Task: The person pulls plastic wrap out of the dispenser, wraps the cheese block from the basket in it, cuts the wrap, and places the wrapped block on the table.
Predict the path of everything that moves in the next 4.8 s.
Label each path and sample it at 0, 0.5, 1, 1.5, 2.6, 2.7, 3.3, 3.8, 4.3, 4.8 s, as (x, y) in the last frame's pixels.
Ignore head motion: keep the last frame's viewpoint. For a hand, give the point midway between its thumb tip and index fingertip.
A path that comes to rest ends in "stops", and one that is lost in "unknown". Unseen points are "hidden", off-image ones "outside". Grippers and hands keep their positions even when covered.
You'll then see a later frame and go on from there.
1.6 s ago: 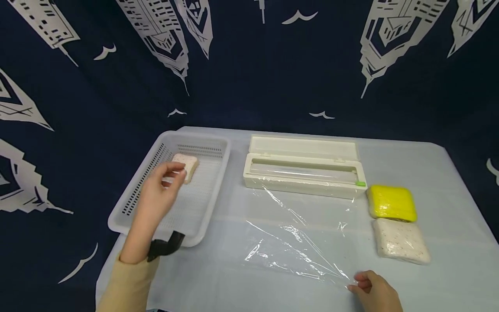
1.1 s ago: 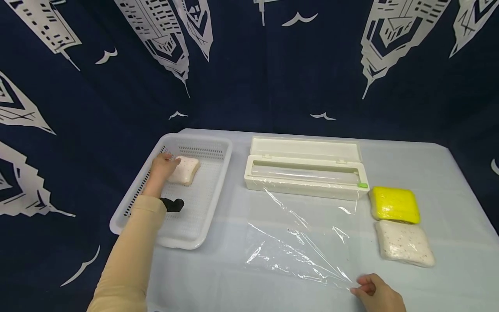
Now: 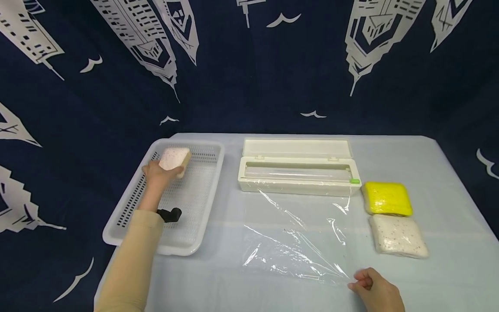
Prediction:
pale pink speckled cheese block: (175, 161) (218, 161) (279, 214) (293, 236) stops
sheet of clear plastic wrap: (296, 236) (297, 236) (298, 238) (297, 234) (297, 234) (297, 234) (297, 234) (297, 230) (297, 224) (296, 223)
left hand: (175, 166) (218, 167) (277, 213) (293, 233) (272, 245) (264, 255) (255, 266) (255, 257) (254, 245) (252, 240)
right hand: (359, 283) (358, 279) (357, 279) (356, 278) (356, 277) (356, 277) (355, 282) (358, 271) (359, 251) (348, 249)

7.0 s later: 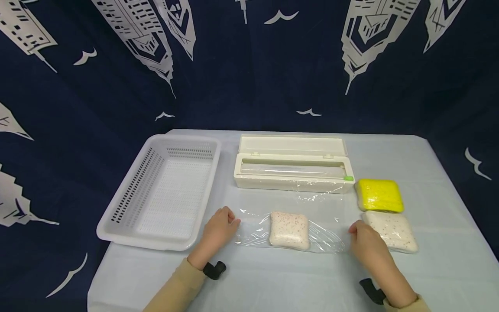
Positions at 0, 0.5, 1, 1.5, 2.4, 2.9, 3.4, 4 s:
left hand: (241, 221) (242, 180) (241, 174) (246, 175) (243, 179) (244, 179) stops
right hand: (357, 233) (360, 183) (352, 182) (352, 181) (354, 183) (354, 185) (354, 179) (353, 181)

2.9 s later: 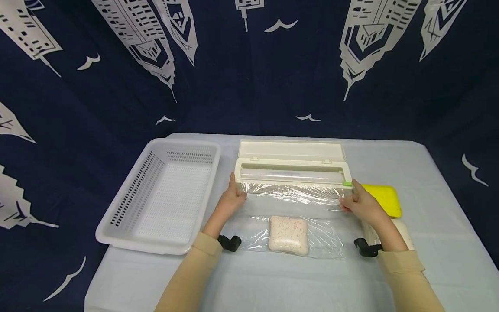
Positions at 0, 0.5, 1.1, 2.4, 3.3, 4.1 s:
sheet of clear plastic wrap: (292, 222) (292, 222) (292, 222) (292, 222) (293, 222) (303, 222)
left hand: (244, 182) (244, 178) (243, 179) (243, 182) (242, 183) (329, 179)

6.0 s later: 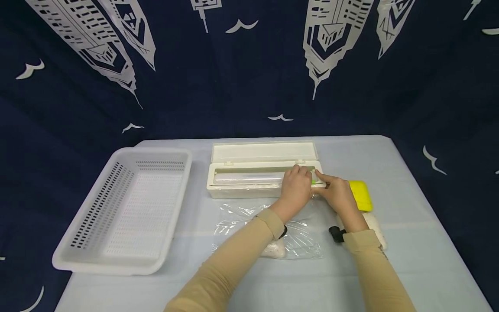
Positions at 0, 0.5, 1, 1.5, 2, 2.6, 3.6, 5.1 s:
sheet of clear plastic wrap: (269, 229) (269, 229) (269, 229) (269, 229) (269, 229) (266, 234) (260, 226) (263, 247)
green sliding cutter: (314, 182) (291, 182) (241, 183) (211, 185) stops
left hand: (315, 185) (290, 182) (245, 183) (217, 184) (212, 187) (227, 193) (218, 187) (217, 272)
right hand: (318, 180) (319, 180) (318, 180) (318, 180) (318, 180) (324, 185) (322, 185) (327, 270)

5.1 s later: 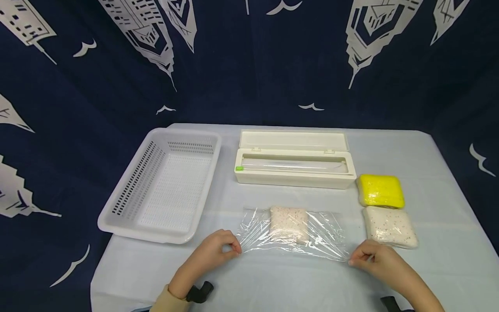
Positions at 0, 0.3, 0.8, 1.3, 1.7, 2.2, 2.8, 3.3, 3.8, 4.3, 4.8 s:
pale pink speckled cheese block: (289, 224) (289, 224) (289, 224) (289, 224) (289, 224) (289, 224) (289, 224) (289, 225) (290, 212) (292, 212) (290, 229)
sheet of clear plastic wrap: (292, 233) (291, 233) (292, 232) (291, 231) (291, 232) (292, 232) (290, 231) (290, 230) (290, 215) (293, 209) (290, 227)
left hand: (244, 254) (245, 253) (243, 251) (249, 206) (248, 204) (246, 205) (278, 214) (278, 214) (276, 199) (269, 199) (264, 219)
right hand: (356, 263) (352, 261) (351, 259) (345, 213) (348, 216) (348, 216) (319, 219) (314, 218) (320, 203) (325, 212) (323, 232)

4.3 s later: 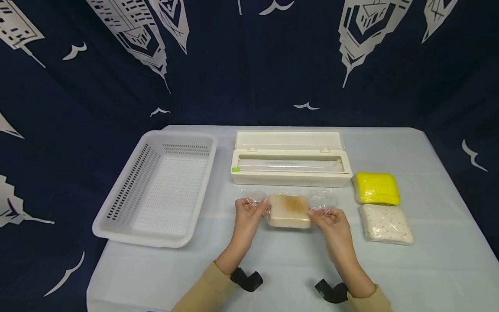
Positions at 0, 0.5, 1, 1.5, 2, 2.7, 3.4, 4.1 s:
pale pink speckled cheese block: (289, 211) (287, 229) stops
sheet of clear plastic wrap: (289, 209) (287, 227) stops
left hand: (266, 200) (262, 219) (251, 203) (259, 210) (253, 216) (285, 226) (283, 225) (254, 215)
right hand: (321, 211) (320, 230) (334, 207) (317, 212) (325, 218) (298, 221) (300, 232) (329, 215)

